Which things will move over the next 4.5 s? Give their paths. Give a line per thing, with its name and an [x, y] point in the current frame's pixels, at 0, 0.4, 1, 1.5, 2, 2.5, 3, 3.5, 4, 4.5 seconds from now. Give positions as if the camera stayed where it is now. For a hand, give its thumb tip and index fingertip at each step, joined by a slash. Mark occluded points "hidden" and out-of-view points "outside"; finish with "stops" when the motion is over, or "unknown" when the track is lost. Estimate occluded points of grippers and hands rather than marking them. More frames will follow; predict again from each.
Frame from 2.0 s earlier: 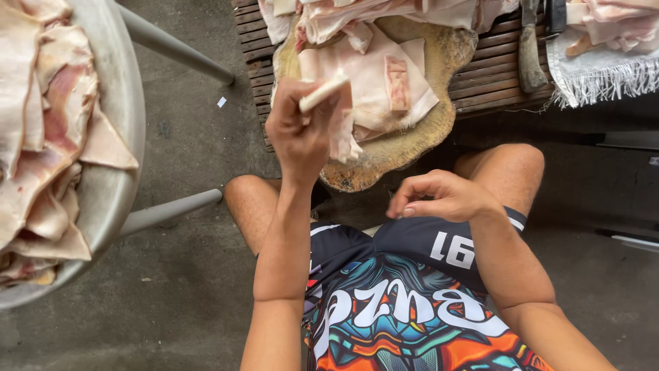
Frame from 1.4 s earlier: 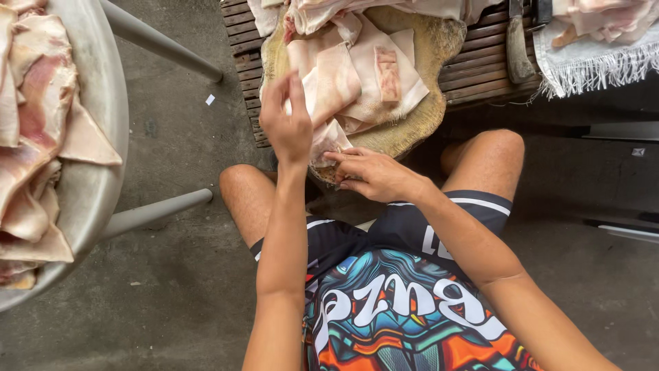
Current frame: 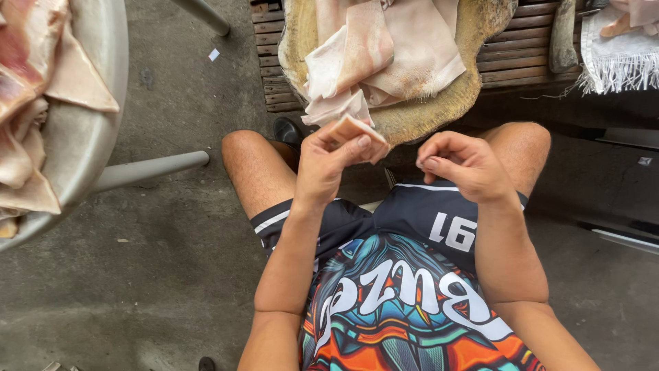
narrow strip of pork skin: [358, 134] [302, 151] [365, 138] [365, 141] [366, 141] [357, 129] stops
small razor blade: [420, 165] [410, 145] [394, 112] hidden hidden hidden hidden hidden hidden hidden
left hand: [362, 143]/[363, 127] [299, 147]/[291, 128] [350, 118]/[346, 113] [354, 120]/[345, 113] [351, 126]/[344, 119] [351, 110]/[341, 105] stops
right hand: [428, 165]/[423, 159] [337, 159]/[337, 155] [397, 112]/[393, 108] [362, 137]/[355, 129] [381, 147]/[377, 141] [365, 150]/[366, 145] [374, 151]/[373, 145] [375, 162]/[374, 156] [368, 150]/[371, 143] [367, 160]/[367, 153]

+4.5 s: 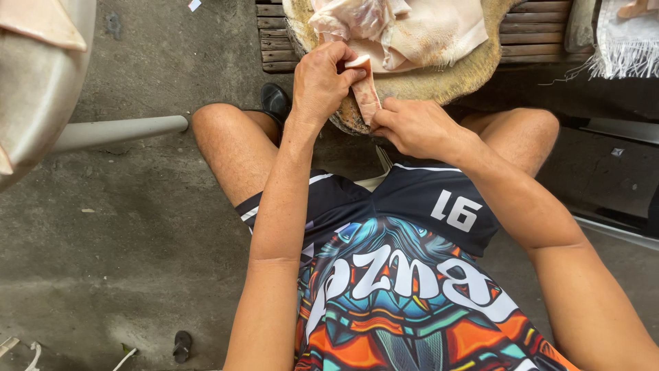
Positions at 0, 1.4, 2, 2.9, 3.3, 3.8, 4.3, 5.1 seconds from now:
narrow strip of pork skin: [367, 95] [364, 95] [364, 90] [368, 98] [366, 97] [363, 95] [376, 105] outside
small razor blade: hidden hidden hidden hidden hidden hidden [395, 156] [420, 129]
left hand: [363, 71]/[352, 62] [344, 36]/[342, 64] [346, 24]/[348, 66] [367, 84]/[353, 70] [364, 75]/[352, 69] [363, 68]/[356, 64] [389, 105]/[369, 92] outside
right hand: [373, 128]/[373, 121] [364, 75]/[357, 63] [379, 131]/[378, 126] [387, 106]/[385, 99] [375, 127]/[376, 122] [363, 114]/[367, 104] [403, 155]/[397, 152] outside

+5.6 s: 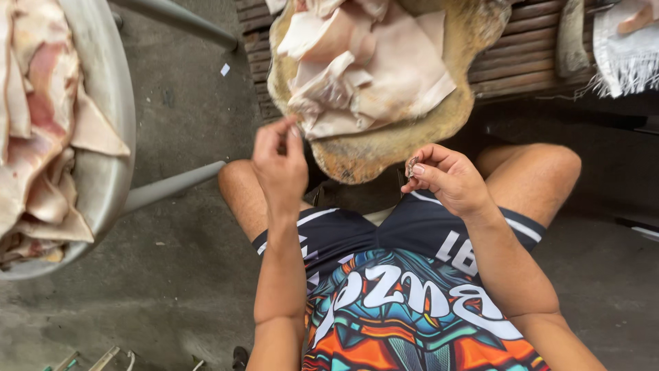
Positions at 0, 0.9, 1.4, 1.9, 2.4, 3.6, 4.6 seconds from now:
small razor blade: [411, 168] [416, 202] [397, 190] [414, 171] [364, 156] [391, 201] hidden
wrinkled triangular piece of pork skin: [324, 91] [366, 159] [362, 149] [365, 156] [343, 144] [350, 172] [352, 168]
left hand: [295, 130]/[293, 117] [329, 157]/[346, 135] [334, 132]/[347, 117] [348, 151]/[347, 141] [332, 130]/[337, 120] [344, 166]/[355, 163] [348, 139]/[347, 128]
right hand: [419, 167]/[414, 164] [421, 198]/[416, 196] [405, 189]/[401, 185] [421, 168]/[418, 163] [369, 155]/[366, 151] [400, 199]/[396, 196] [354, 162]/[351, 155]

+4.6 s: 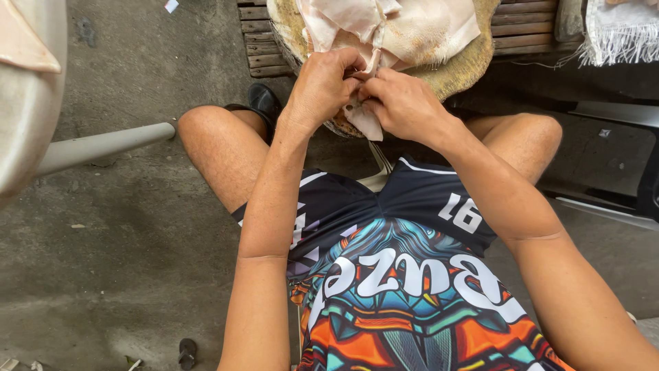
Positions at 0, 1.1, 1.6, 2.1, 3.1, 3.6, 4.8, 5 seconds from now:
small razor blade: hidden hidden hidden hidden hidden [392, 169] [401, 76] [398, 103]
wrinkled triangular piece of pork skin: [361, 116] [367, 108] [365, 106] [365, 106] [365, 99] [366, 103] hidden hidden
left hand: [360, 82]/[361, 68] [367, 78]/[366, 64] [365, 81]/[364, 70] [363, 80]/[363, 68] [366, 78]/[364, 68] [362, 77]/[364, 70] [411, 89]/[396, 57] [408, 113]/[399, 86]
right hand: [368, 108]/[365, 100] [393, 151]/[388, 147] [391, 138]/[388, 136] [391, 126]/[385, 121] [382, 145]/[384, 143] [397, 167]/[393, 164] [414, 78]/[405, 80] [410, 106]/[402, 107]

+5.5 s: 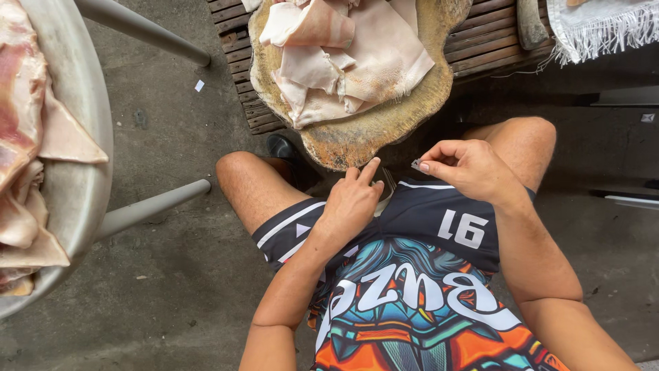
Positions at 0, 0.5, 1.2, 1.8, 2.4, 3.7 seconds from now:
small razor blade: [417, 165] [407, 162] [402, 176] [399, 180] [413, 158] hidden
large rectangular piece of pork skin: [308, 26] [323, 24] [343, 125] [352, 114] [348, 102] [365, 93]
left hand: [377, 192]/[379, 183] [326, 46]/[291, 9] [335, 118]/[332, 100] [338, 98]/[335, 91] [320, 111]/[310, 100] [333, 73]/[340, 73]
right hand: [423, 166]/[421, 164] [412, 162]/[409, 161] [410, 177]/[405, 176] [406, 179]/[403, 179] [421, 156]/[415, 155] [366, 128]/[362, 121]

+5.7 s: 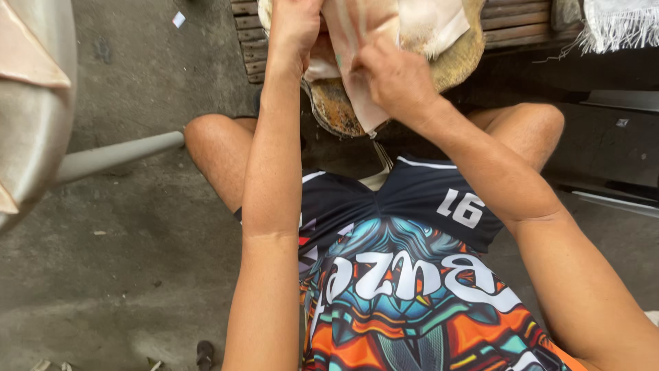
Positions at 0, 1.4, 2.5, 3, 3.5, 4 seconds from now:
small razor blade: hidden hidden hidden hidden outside [452, 63]
large rectangular piece of pork skin: hidden [357, 33] [344, 31] outside outside hidden
right hand: [363, 78]/[364, 73] [363, 78]/[357, 70] [372, 111]/[368, 104] [500, 38]/[488, 38] outside [462, 60]/[454, 58]

